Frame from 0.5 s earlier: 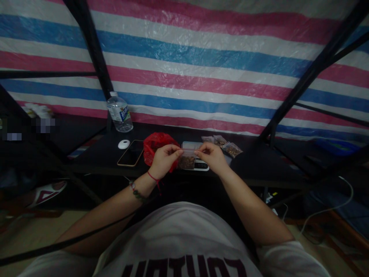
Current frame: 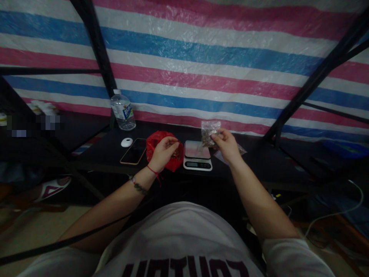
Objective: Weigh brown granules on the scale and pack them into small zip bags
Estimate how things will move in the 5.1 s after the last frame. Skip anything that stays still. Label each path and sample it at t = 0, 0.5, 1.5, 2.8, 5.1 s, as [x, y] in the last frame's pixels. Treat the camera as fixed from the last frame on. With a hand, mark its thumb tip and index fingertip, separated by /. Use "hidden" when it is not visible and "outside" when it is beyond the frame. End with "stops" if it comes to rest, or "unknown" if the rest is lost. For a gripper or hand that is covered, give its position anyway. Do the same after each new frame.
small zip bag of brown granules: [210, 134] [215, 141] [221, 140] stops
small clear measuring cup: [199, 148] [199, 148] hidden hidden [164, 149]
red plastic bag of brown granules: [163, 149] [163, 149] [166, 134] [162, 133] [161, 148]
left hand: [179, 144]/[178, 143] [168, 155]/[171, 154] [175, 165]/[174, 155] [158, 148]/[158, 149] [162, 154]/[162, 150]
right hand: [211, 135]/[211, 132] [220, 136]/[220, 136] [177, 139]/[177, 137] [172, 141]/[165, 136] [168, 148]/[164, 149]

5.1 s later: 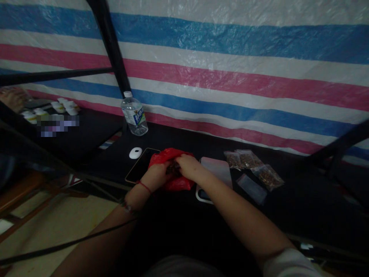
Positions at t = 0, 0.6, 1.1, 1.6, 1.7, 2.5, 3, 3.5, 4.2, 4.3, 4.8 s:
small clear zip bag: [251, 188] [251, 188] [251, 188] [251, 188] [251, 188] hidden hidden hidden [247, 182] [249, 182] [243, 198]
small clear measuring cup: [176, 167] [178, 163] [179, 162] [196, 160] [209, 162] [216, 173] stops
left hand: [173, 173]/[173, 166] [175, 165]/[178, 160] [172, 163]/[176, 155] [163, 180]/[167, 186] [164, 180]/[167, 185] [176, 165]/[178, 163] [175, 162]/[177, 161] [177, 163]/[179, 162] [179, 161]/[179, 159] [180, 161]/[180, 159] [221, 188]/[221, 187]
right hand: [180, 167]/[176, 166] [175, 170]/[174, 166] [175, 167]/[175, 160] [194, 165]/[194, 157] [206, 167]/[207, 159] [218, 177]/[222, 161] [234, 172]/[232, 164] [244, 184]/[240, 175] [253, 180]/[249, 174] [257, 179]/[252, 174] [234, 184]/[228, 184]

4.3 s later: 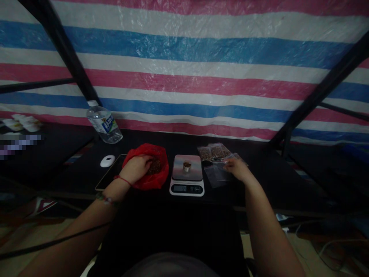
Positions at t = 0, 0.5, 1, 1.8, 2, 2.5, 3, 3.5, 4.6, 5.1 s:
small clear zip bag: [218, 171] [191, 180] [168, 176] [165, 191] [164, 189] [165, 191] [164, 191] [161, 192] [159, 187] [142, 179]
left hand: [152, 162]/[154, 160] [180, 178]/[183, 178] [168, 176]/[168, 180] [172, 182]/[173, 186] [171, 180]/[173, 184] [169, 184]/[170, 189] [164, 190]/[166, 195] [167, 189]/[168, 194] [163, 204]/[169, 170] [157, 186]/[158, 168]
right hand: [226, 168]/[222, 164] [194, 173]/[190, 174] [180, 169]/[177, 163] [173, 185]/[163, 180] [173, 183]/[164, 179] [172, 185]/[166, 184] [178, 184]/[178, 188] [175, 190]/[164, 187] [171, 193]/[166, 183] [186, 170]/[186, 165]

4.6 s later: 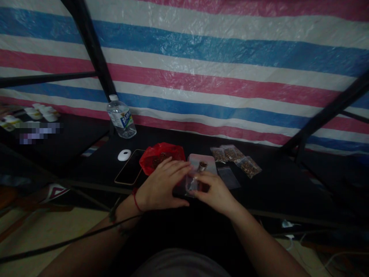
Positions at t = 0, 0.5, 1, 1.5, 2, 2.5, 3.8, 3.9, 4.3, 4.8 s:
small clear zip bag: [189, 183] [174, 175] [174, 181] [184, 180] [182, 182] [160, 163] [157, 164] [156, 163] [154, 157] hidden
small clear measuring cup: [202, 166] [202, 166] [203, 165] [197, 175] [193, 178] [180, 162] [166, 163] [165, 162] [166, 160] [167, 159]
left hand: [187, 201]/[192, 168] [180, 182]/[180, 165] [179, 190]/[178, 174] [190, 191]/[189, 168] [189, 190]/[189, 170] [167, 165]/[166, 165] [161, 165]/[162, 163] [162, 165]/[161, 162] [161, 159]/[161, 153] [159, 165]/[162, 166]
right hand: [192, 190]/[188, 180] [206, 169]/[206, 164] [202, 168]/[202, 160] [194, 182]/[195, 170] [195, 185]/[192, 167] [181, 169]/[177, 161] [165, 164]/[162, 164] [165, 165]/[162, 165] [165, 166]/[160, 162] [166, 164]/[163, 156]

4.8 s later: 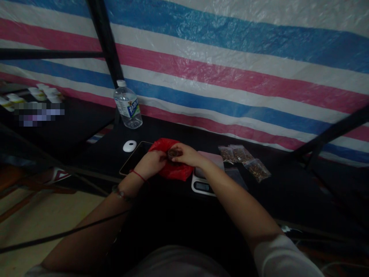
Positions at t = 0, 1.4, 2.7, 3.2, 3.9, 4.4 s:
small clear zip bag: hidden [209, 190] [205, 174] [196, 201] [193, 189] [192, 183]
small clear measuring cup: [174, 154] [215, 164] stops
left hand: [166, 160]/[168, 161] [212, 204]/[221, 176] [192, 177]/[189, 161] [200, 208]/[205, 190] [203, 201]/[202, 185] [203, 190]/[200, 176]
right hand: [173, 160]/[170, 151] [214, 190]/[205, 189] [214, 186]/[209, 171] [201, 204]/[196, 203] [212, 179]/[211, 166] [212, 166]/[212, 158]

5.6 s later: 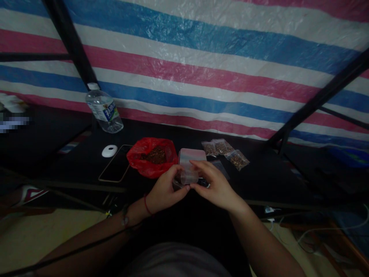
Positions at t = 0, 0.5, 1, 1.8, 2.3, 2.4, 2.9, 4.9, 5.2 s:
small clear zip bag: [179, 180] [171, 185] [171, 199] [188, 172] [188, 177] [188, 177] [186, 181] [240, 152] [236, 159]
small clear measuring cup: [188, 176] [197, 159] stops
left hand: [188, 186]/[186, 174] [176, 172]/[182, 166] [177, 184]/[190, 185] [187, 182]/[188, 181] [181, 172]/[180, 172] [181, 171]/[179, 171] [182, 177]/[182, 178] [160, 157]/[163, 155] [154, 156]/[157, 156]
right hand: [193, 185]/[187, 164] [196, 162]/[195, 153] [184, 195]/[181, 191] [198, 168]/[196, 169] [192, 171]/[193, 172] [193, 170]/[194, 172] [187, 177]/[187, 177] [248, 147]/[246, 144] [244, 155]/[246, 153]

